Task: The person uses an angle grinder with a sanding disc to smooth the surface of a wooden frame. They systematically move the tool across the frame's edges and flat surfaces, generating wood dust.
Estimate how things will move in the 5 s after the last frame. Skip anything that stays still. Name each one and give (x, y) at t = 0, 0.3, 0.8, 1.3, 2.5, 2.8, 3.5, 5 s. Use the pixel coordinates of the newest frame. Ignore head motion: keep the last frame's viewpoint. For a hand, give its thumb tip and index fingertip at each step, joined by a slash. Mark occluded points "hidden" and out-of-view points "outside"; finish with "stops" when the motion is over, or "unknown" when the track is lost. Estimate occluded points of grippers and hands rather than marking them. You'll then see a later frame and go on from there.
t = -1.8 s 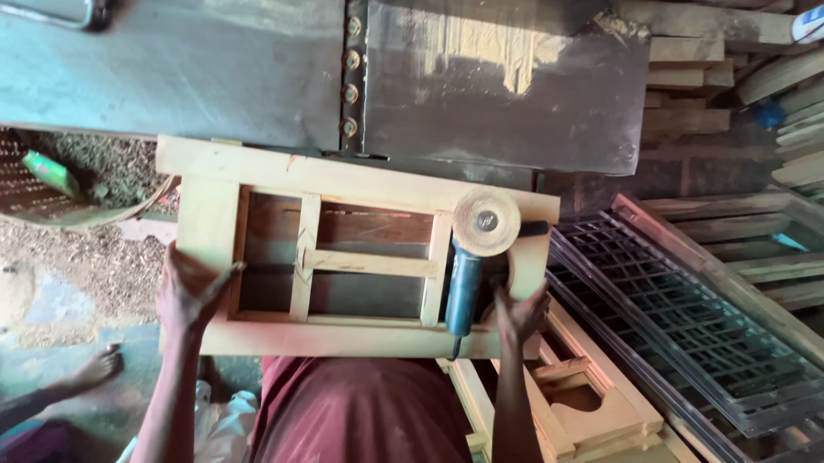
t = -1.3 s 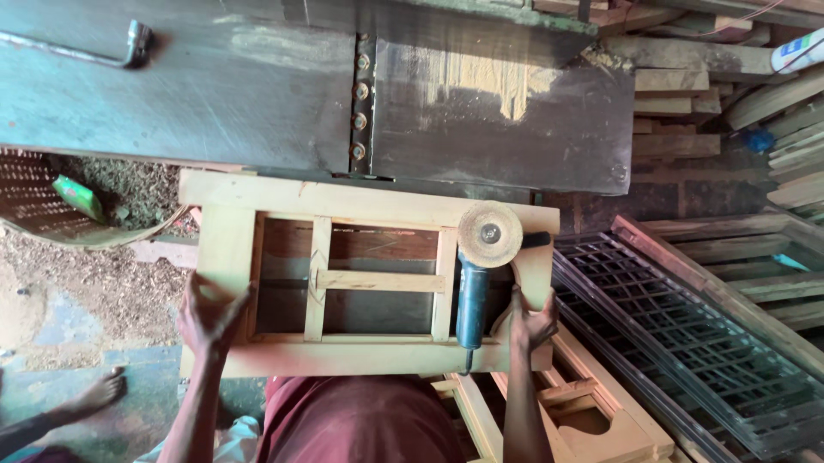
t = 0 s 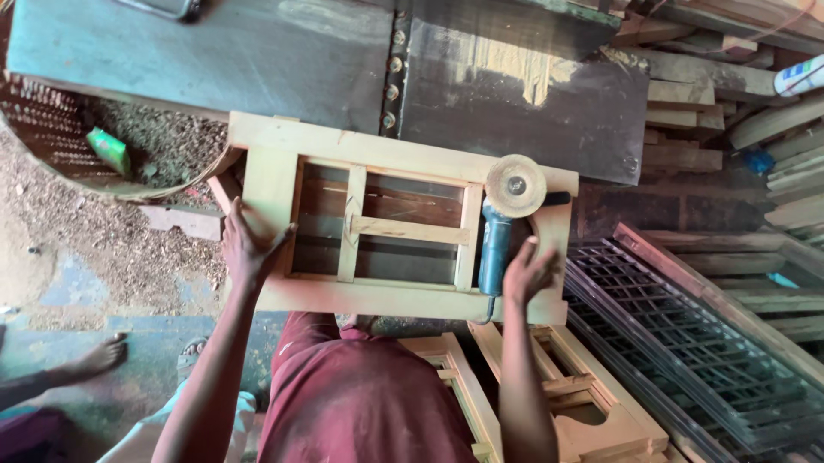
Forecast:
blue angle grinder with red sanding disc: (502, 224) (490, 217) (297, 299) (216, 192) (163, 66) (206, 87) (270, 94) (321, 104)
left hand: (295, 232)/(235, 202) (305, 258)/(263, 231) (326, 277)/(322, 241) (248, 241)/(241, 238) (214, 151)/(210, 152) (227, 165)/(220, 176) (279, 175)/(280, 175) (283, 171)/(274, 170)
right hand: (523, 240)/(551, 241) (471, 238)/(515, 224) (414, 323)/(387, 317) (338, 326)/(336, 230) (277, 164)/(293, 178) (290, 178)/(304, 191) (347, 182)/(348, 197) (357, 164)/(361, 184)

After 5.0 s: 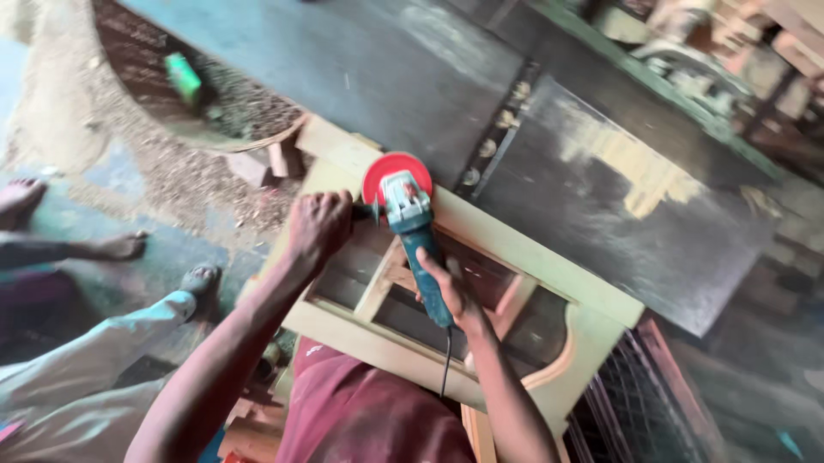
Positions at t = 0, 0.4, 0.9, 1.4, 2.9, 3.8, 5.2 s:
blue angle grinder with red sanding disc: (413, 231) (376, 205) (359, 206) (351, 194) (348, 174) (583, 314) (611, 337)
left hand: (349, 207)/(340, 203) (306, 185)/(302, 190) (294, 188)/(285, 194) (291, 173)/(276, 180) (284, 151)/(273, 163) (528, 266)/(523, 272) (545, 287)/(540, 288)
right hand: (422, 251)/(417, 261) (372, 224)/(375, 239) (358, 226)/(368, 252) (348, 210)/(356, 235) (347, 192)/(355, 217) (591, 334)/(567, 341) (639, 365)/(609, 365)

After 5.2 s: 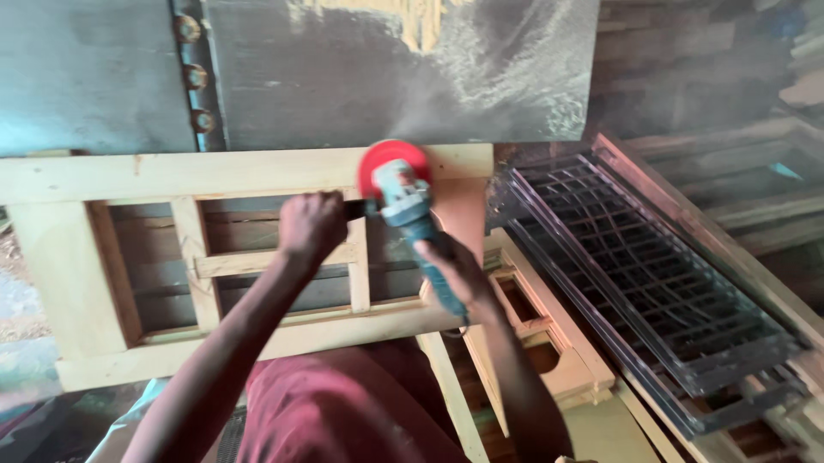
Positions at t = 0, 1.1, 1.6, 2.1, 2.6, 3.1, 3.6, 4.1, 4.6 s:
blue angle grinder with red sanding disc: (413, 221) (462, 263) (474, 244) (486, 216) (434, 215) (298, 221) (102, 248) (100, 318) (111, 256)
left hand: (335, 211)/(331, 215) (401, 236)/(399, 236) (417, 206)/(410, 206) (420, 190)/(420, 194) (359, 197)/(359, 205) (221, 221)/(223, 225) (35, 260)/(42, 269) (44, 342)/(46, 343) (66, 263)/(68, 268)
right hand: (419, 245)/(418, 253) (471, 284)/(458, 288) (484, 265)/(467, 273) (499, 238)/(484, 249) (441, 237)/(431, 251) (303, 244)/(313, 257) (78, 277)/(125, 283) (86, 349)/(140, 347) (83, 295)/(134, 298)

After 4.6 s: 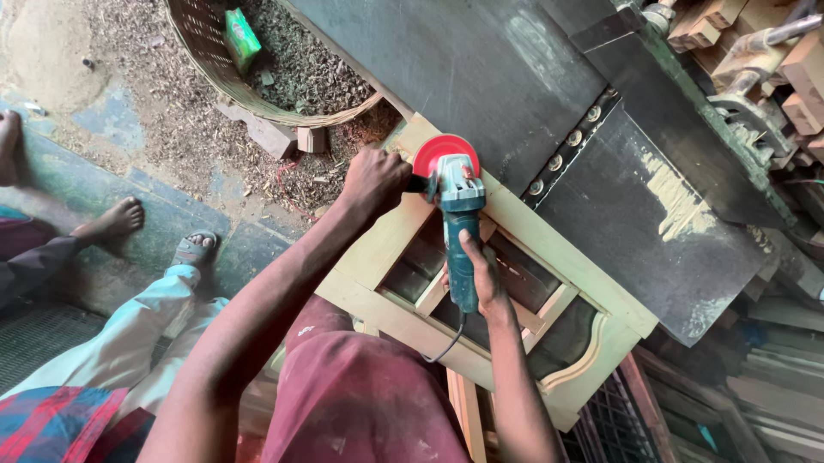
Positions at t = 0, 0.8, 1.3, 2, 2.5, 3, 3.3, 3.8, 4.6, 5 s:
blue angle grinder with red sanding disc: (460, 212) (398, 289) (459, 222) (392, 268) (354, 288) (367, 319) (344, 310) (403, 359) (403, 366) (471, 403)
left hand: (395, 176)/(386, 178) (329, 260)/(325, 261) (401, 184)/(399, 179) (320, 245)/(316, 250) (287, 272)/(281, 277) (300, 298)/(295, 306) (275, 294)/(267, 301) (340, 336)/(336, 340) (341, 346)/(338, 345) (415, 375)/(416, 369)
right hand: (466, 234)/(452, 249) (403, 313)/(400, 321) (471, 247)/(450, 267) (396, 295)/(394, 302) (359, 321)/(363, 327) (368, 354)/(366, 347) (349, 344)/(350, 341) (408, 391)/(405, 388) (410, 398)/(408, 388) (472, 430)/(461, 421)

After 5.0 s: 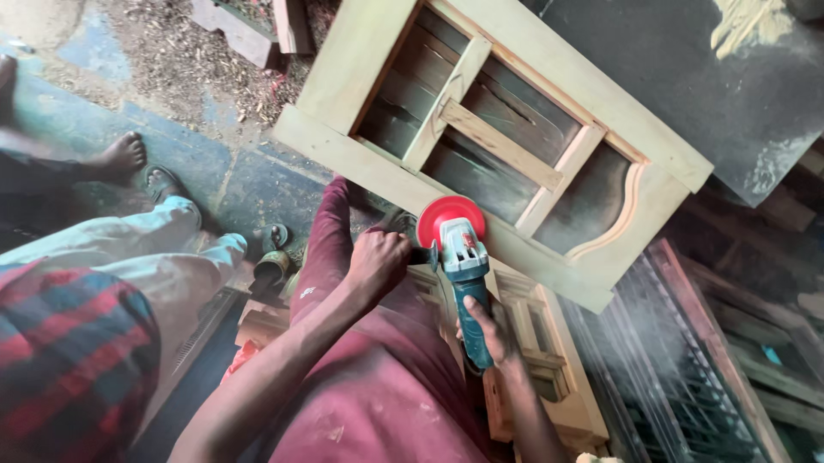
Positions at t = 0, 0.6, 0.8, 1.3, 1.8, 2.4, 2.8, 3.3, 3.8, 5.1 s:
blue angle grinder with red sanding disc: (466, 274) (326, 185) (330, 198) (312, 197) (322, 120) (343, 45) (291, 150) (367, 21) (297, 162) (354, 24)
left hand: (400, 252)/(400, 245) (261, 162)/(245, 175) (271, 183)/(248, 180) (242, 170)/(236, 157) (258, 70)/(252, 73) outside (232, 93)/(222, 102) outside (236, 106)/(228, 111) outside
right hand: (467, 299)/(459, 298) (329, 211)/(339, 223) (325, 225)/(332, 235) (298, 219)/(307, 229) (309, 141)/(305, 166) (330, 62)/(324, 100) (275, 165)/(276, 186) (350, 35)/(339, 73) (287, 183)/(277, 210) (343, 43)/(336, 87)

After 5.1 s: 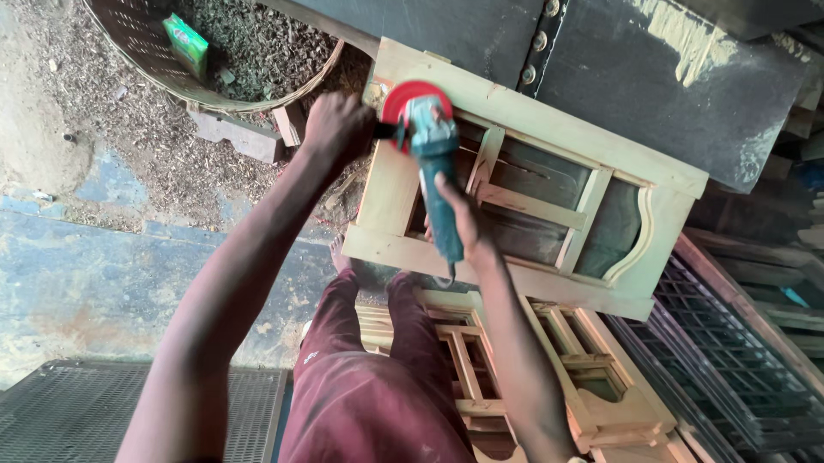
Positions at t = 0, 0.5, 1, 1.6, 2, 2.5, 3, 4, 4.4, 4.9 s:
blue angle grinder with red sanding disc: (433, 156) (419, 247) (412, 294) (501, 311) (459, 290) (569, 333) (474, 303) (550, 316) (446, 279) (510, 310)
left hand: (378, 130)/(354, 134) (358, 225)/(339, 234) (345, 277)/(336, 280) (438, 285)/(435, 280) (390, 272)/(381, 279) (511, 306)/(508, 298) (416, 291)/(409, 300) (485, 302)/(480, 307) (375, 271)/(368, 279) (444, 290)/(432, 299)
right hand: (440, 182)/(428, 208) (428, 278)/(418, 283) (425, 324)/(421, 328) (513, 337)/(495, 334) (478, 323)/(467, 323) (579, 356)/(563, 361) (503, 333)/(492, 316) (567, 347)/(550, 347) (482, 315)/(466, 289) (534, 339)/(518, 340)

